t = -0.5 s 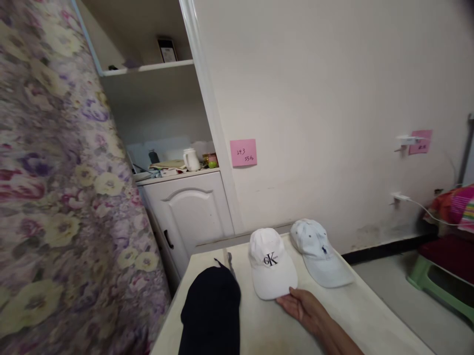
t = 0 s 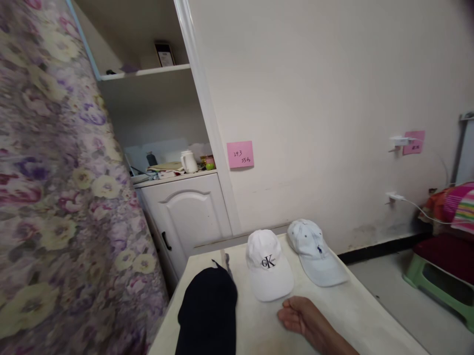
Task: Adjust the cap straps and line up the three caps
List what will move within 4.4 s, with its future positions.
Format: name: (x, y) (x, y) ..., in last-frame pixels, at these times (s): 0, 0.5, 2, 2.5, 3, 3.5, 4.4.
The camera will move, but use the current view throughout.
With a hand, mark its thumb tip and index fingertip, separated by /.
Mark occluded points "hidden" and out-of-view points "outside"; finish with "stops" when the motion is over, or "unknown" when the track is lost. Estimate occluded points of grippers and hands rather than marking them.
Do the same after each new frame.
right hand: (286, 298)/(285, 305) (299, 288)/(299, 283) (292, 275)/(292, 275) (294, 278)/(295, 276) stops

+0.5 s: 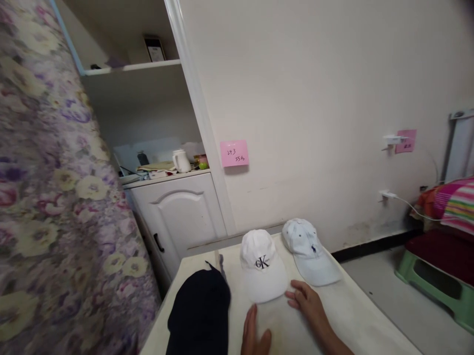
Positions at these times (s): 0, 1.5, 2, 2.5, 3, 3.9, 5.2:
left hand: (266, 326)/(253, 307) (264, 297)/(251, 283) (263, 299)/(251, 284) (262, 300)/(250, 285) (263, 300)/(250, 285) (261, 298)/(249, 284) (264, 319)/(262, 301)
right hand: (293, 289)/(293, 284) (286, 275)/(286, 276) (288, 279)/(289, 276) (290, 281)/(288, 277) (290, 280)/(288, 276) (290, 280)/(288, 277) (285, 299)/(275, 294)

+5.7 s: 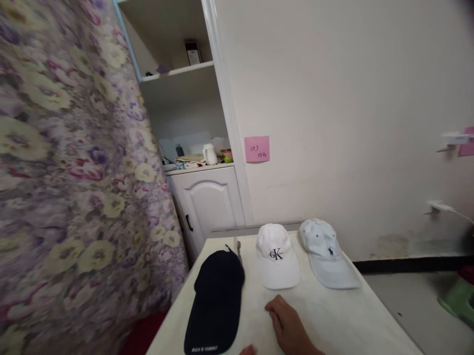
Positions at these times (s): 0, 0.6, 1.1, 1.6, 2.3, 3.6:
right hand: (276, 310)/(268, 313) (271, 324)/(266, 327) stops

